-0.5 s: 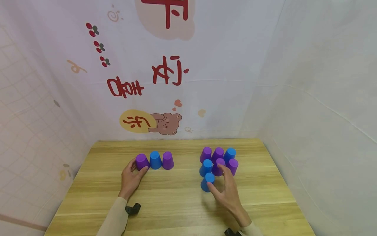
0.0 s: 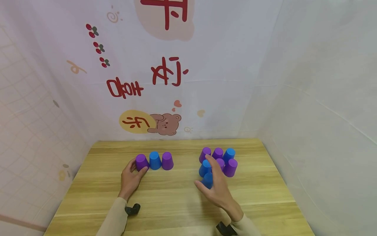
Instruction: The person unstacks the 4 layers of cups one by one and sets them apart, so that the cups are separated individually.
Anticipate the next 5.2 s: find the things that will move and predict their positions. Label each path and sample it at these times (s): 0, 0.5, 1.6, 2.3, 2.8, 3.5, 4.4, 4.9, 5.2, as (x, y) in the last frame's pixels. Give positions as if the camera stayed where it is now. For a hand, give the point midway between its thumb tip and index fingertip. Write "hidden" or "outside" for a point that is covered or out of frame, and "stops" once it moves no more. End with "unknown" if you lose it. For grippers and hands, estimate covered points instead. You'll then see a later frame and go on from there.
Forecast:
purple plastic cup: (167, 161) (167, 161) (167, 161) (167, 160) (167, 160) (173, 155) (195, 154) (214, 159) (221, 165)
right hand: (200, 170) (177, 165) (165, 154) (165, 156) (166, 157) (171, 153) (195, 152) (212, 158) (222, 163)

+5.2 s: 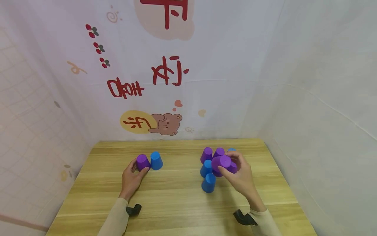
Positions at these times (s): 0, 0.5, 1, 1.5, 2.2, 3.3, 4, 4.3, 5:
purple plastic cup: (222, 165) (228, 169) (230, 173) (225, 179) stops
right hand: (223, 163) (230, 168) (231, 172) (226, 178) (224, 179) (224, 174) (209, 163) (191, 161) (162, 156)

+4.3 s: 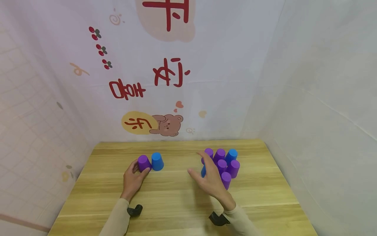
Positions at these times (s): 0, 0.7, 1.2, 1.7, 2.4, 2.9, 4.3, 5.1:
blue plastic cup: (157, 161) (157, 161) (157, 161) (157, 161) (157, 161) (159, 160) (197, 157) (225, 164)
right hand: (192, 162) (163, 156) (157, 156) (155, 157) (155, 159) (156, 157) (199, 155) (230, 162)

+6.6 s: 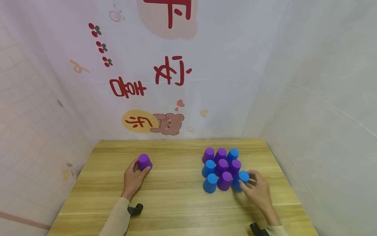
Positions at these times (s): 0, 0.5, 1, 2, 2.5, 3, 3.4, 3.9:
purple plastic cup: (145, 162) (145, 162) (145, 162) (155, 164) (175, 171) (194, 188) (205, 196) (212, 198)
left hand: (143, 164) (143, 163) (143, 164) (154, 164) (174, 174) (195, 190) (207, 198) (214, 200)

